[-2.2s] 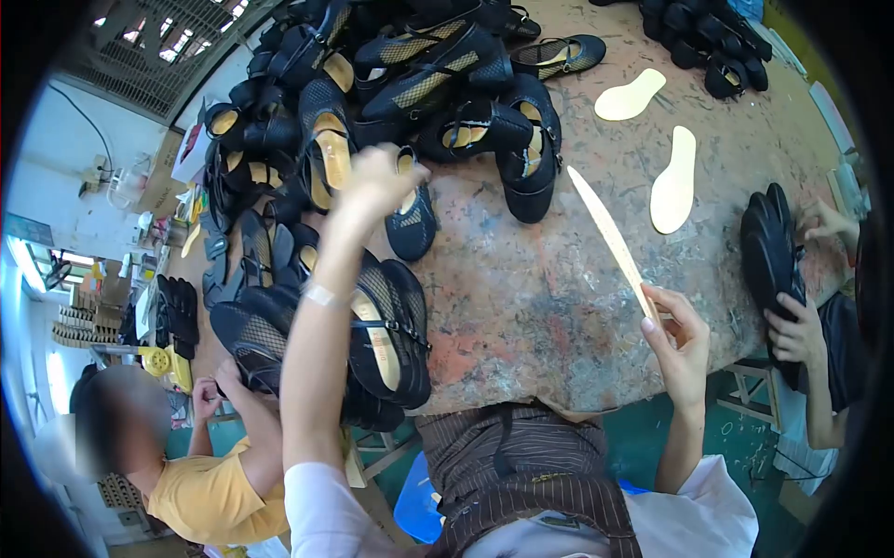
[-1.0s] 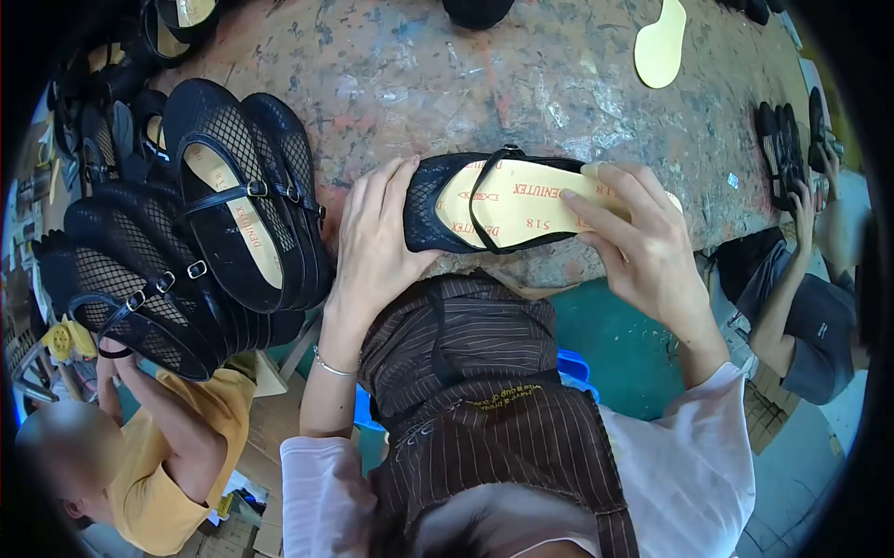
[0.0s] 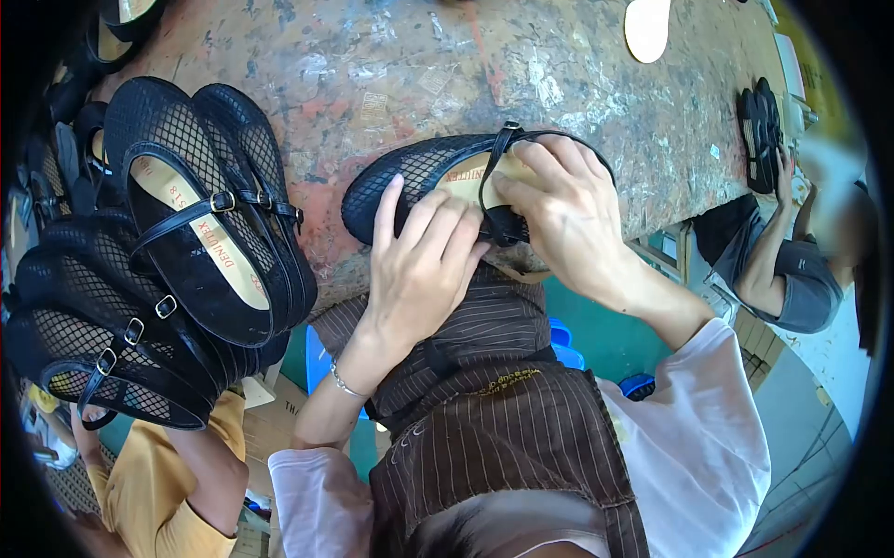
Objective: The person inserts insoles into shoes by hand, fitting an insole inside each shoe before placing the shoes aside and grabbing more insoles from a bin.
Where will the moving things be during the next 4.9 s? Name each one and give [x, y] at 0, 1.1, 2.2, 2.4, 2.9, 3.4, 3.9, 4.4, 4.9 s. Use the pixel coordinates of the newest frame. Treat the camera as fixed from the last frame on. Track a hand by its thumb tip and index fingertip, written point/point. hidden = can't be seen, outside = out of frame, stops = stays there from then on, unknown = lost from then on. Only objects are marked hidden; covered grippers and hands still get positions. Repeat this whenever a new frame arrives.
cream insole: [478, 181] [540, 177] [547, 185] [492, 172] [154, 203] [186, 219] [181, 237] stops
black mesh strap shoe: [468, 188] [487, 185] [513, 187] [486, 172] [129, 170] [166, 203] [163, 220] stops
cream insole: [647, 25] [647, 25] [647, 25] [638, 18] [697, 28] [592, 65] [616, 72] [613, 106] [611, 195]
black mesh strap shoe: outside outside outside outside outside outside hidden [437, 177] [453, 171]
left hand: [476, 251]/[472, 215] [483, 240]/[511, 193] [623, 256]/[591, 208] [636, 188]/[600, 183] [230, 328]/[215, 321] [315, 301]/[258, 306] unknown
right hand: [527, 209]/[506, 180] [604, 172]/[594, 144] [684, 60]/[676, 56] outside/[668, 3] [701, 11]/[691, 5] [640, 114]/[631, 87] [635, 127]/[635, 111] [641, 173]/[647, 134] [696, 259]/[701, 213]

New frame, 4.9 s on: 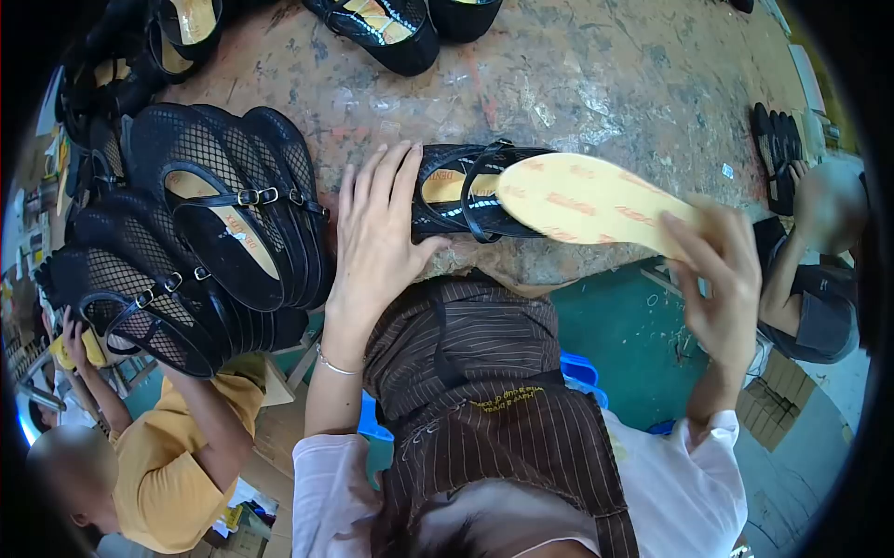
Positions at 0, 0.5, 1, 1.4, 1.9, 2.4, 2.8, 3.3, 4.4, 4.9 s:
cream insole: [594, 205] [483, 190] [486, 180] [505, 183] [518, 186] [484, 194] [375, 191] [202, 205] [207, 213] [207, 213]
black mesh strap shoe: [461, 191] [465, 191] [464, 190] [468, 187] [474, 190] [469, 196] [115, 165] [190, 179] [194, 198] [194, 198]
cream insole: outside outside outside outside outside outside outside [711, 8] [613, 222] [486, 195]
black mesh strap shoe: [465, 14] [465, 14] [465, 14] [465, 14] [465, 14] [465, 14] [465, 14] [465, 14] [450, 195] [459, 196]
right hand: [684, 265]/[679, 213] [534, 216]/[507, 183] [531, 211]/[502, 180] [544, 216]/[530, 177] [582, 182]/[573, 156] [666, 4]/outside outside [703, 66]/[708, 54] [661, 286]/[662, 244] [550, 236]/[529, 198]

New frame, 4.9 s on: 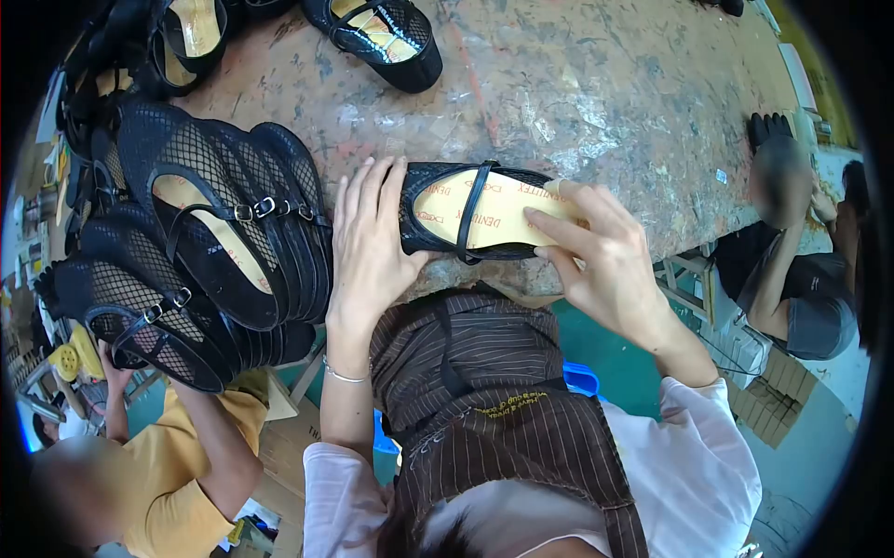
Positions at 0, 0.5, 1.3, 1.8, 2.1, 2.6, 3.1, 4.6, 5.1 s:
cream insole: [496, 212] [451, 207] [498, 206] [484, 235] [378, 228] [217, 227] hidden hidden hidden
black mesh strap shoe: [468, 212] [468, 213] [464, 218] [472, 205] [400, 21] [242, 145] hidden hidden hidden
stack of nested black shoes: [244, 223] [244, 223] [244, 223] [244, 223] [244, 223] [254, 188] [67, 227] [751, 47] [752, 62]
stack of nested black shoes: [140, 307] [140, 307] [140, 307] [140, 307] [173, 290] [170, 288] [180, 259] [679, 23] [683, 27]
black mesh strap shoe: [377, 38] [377, 38] [377, 38] [377, 38] [377, 38] [377, 38] [377, 38] [377, 38] [386, 14]
left hand: [422, 248]/[400, 159] [419, 245]/[403, 163] [489, 262]/[504, 209] [358, 376]/[296, 364] [197, 349]/[200, 306] [213, 345]/[208, 302] [232, 326]/[211, 291] [703, 84]/[653, 5] [468, 48]/[422, 14]
right hand: [559, 251]/[539, 214] [497, 234]/[486, 211] [563, 216]/[570, 181] [555, 273]/[544, 255] [205, 433]/[130, 386] [299, 300]/[282, 264] unknown

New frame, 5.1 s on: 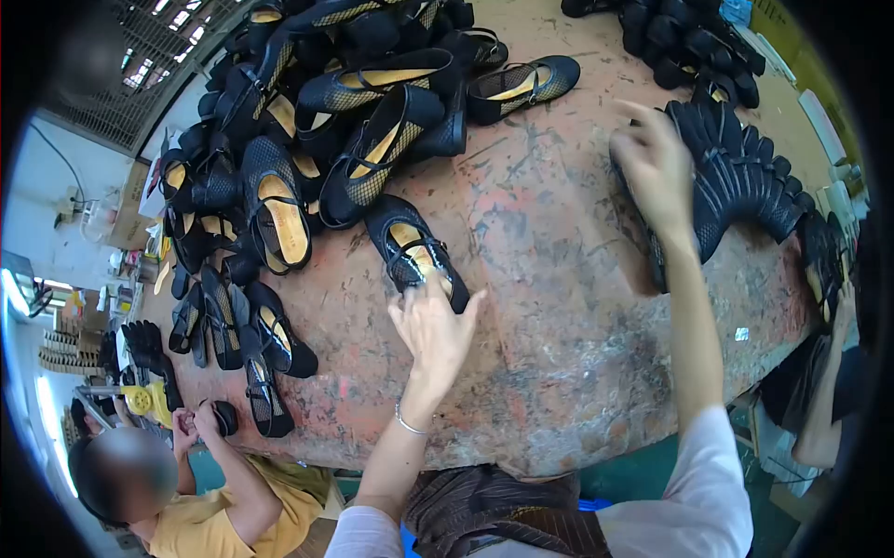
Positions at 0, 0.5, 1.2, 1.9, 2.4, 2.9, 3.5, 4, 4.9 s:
black mesh strap shoe: [416, 255] [350, 390] [336, 397] [353, 339] stops
black mesh strap shoe: [522, 88] [536, 149] [522, 109] [509, 79] stops
small bunch of black shoes: hidden hidden hidden [693, 75] [693, 75] [693, 75] [693, 75] [693, 75] [636, 238]
pile of black shoes: [684, 42] [684, 42] [684, 42] [684, 42] [684, 42] [684, 42] [684, 42] [651, 25] [641, 28]
left hand: [473, 297]/[436, 271] [367, 461]/[361, 459] [294, 394]/[262, 379] [363, 442]/[321, 423] [407, 417]/[355, 403] [416, 383]/[373, 362] [508, 216]/[450, 144] outside [597, 170]/[629, 122]
right hand: [619, 145]/[633, 101] [536, 194]/[541, 167] [350, 454]/[342, 431] [500, 390]/[505, 360] [600, 363]/[630, 329] [596, 371]/[622, 334] [715, 166]/[728, 160] [716, 74]/[759, 91] [659, 198]/[674, 197]

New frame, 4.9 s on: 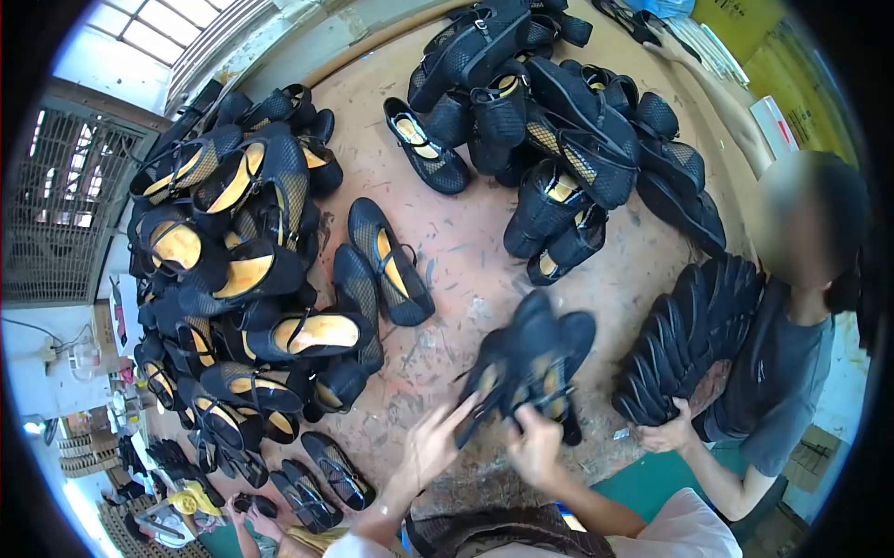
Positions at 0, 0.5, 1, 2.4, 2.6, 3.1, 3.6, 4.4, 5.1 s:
small bunch of black shoes: [528, 370] [453, 470] [453, 470] [453, 470] [453, 470] [461, 481] [403, 544] hidden hidden
pile of black shoes: [545, 133] [545, 133] [521, 161] [431, 542] [431, 542] [518, 472] [520, 412] [507, 308] [507, 308]
small bunch of black shoes: hidden hidden hidden hidden hidden hidden hidden [562, 95] [534, 43]
left hand: [453, 427]/[479, 390] [384, 136]/[366, 112] [423, 45]/[437, 56] [305, 480]/[276, 468] [355, 510]/[335, 509] [406, 515]/[424, 505] outside/[367, 556] [275, 496]/[263, 493] [525, 55]/[510, 8]
right hand: [511, 418]/[522, 420] [623, 60]/[624, 64] [577, 55]/[579, 60] [378, 526]/[373, 511] [611, 433]/[640, 408] [602, 485]/[607, 480] [521, 506]/[552, 487] outside [548, 27]/outside

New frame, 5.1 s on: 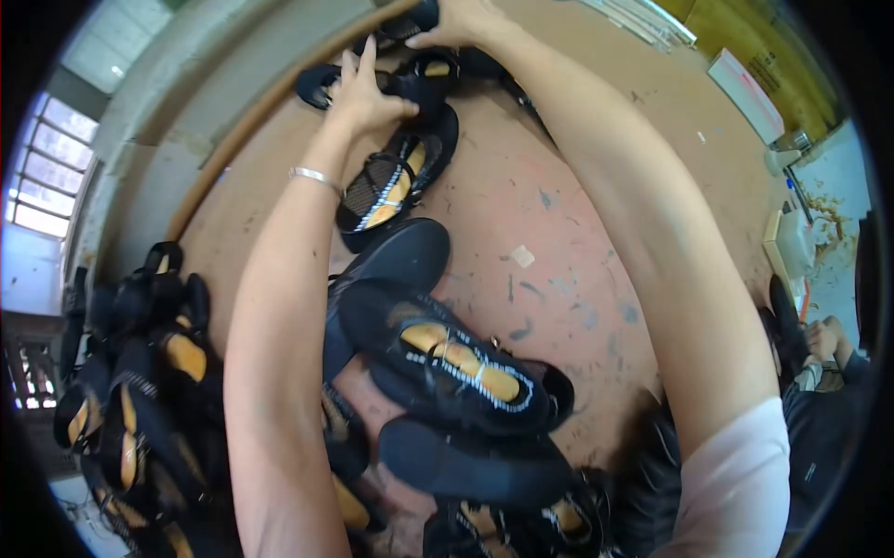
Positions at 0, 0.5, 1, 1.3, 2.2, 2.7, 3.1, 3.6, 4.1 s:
small bunch of black shoes: [412, 91] [426, 145] [420, 527] outside outside outside outside hidden hidden
left hand: [407, 114]/[365, 46] [389, 196]/[393, 140] outside unknown
right hand: [429, 56]/outside [463, 96]/[476, 56] [470, 480]/[468, 434] outside [315, 444]/[333, 401] outside outside outside outside

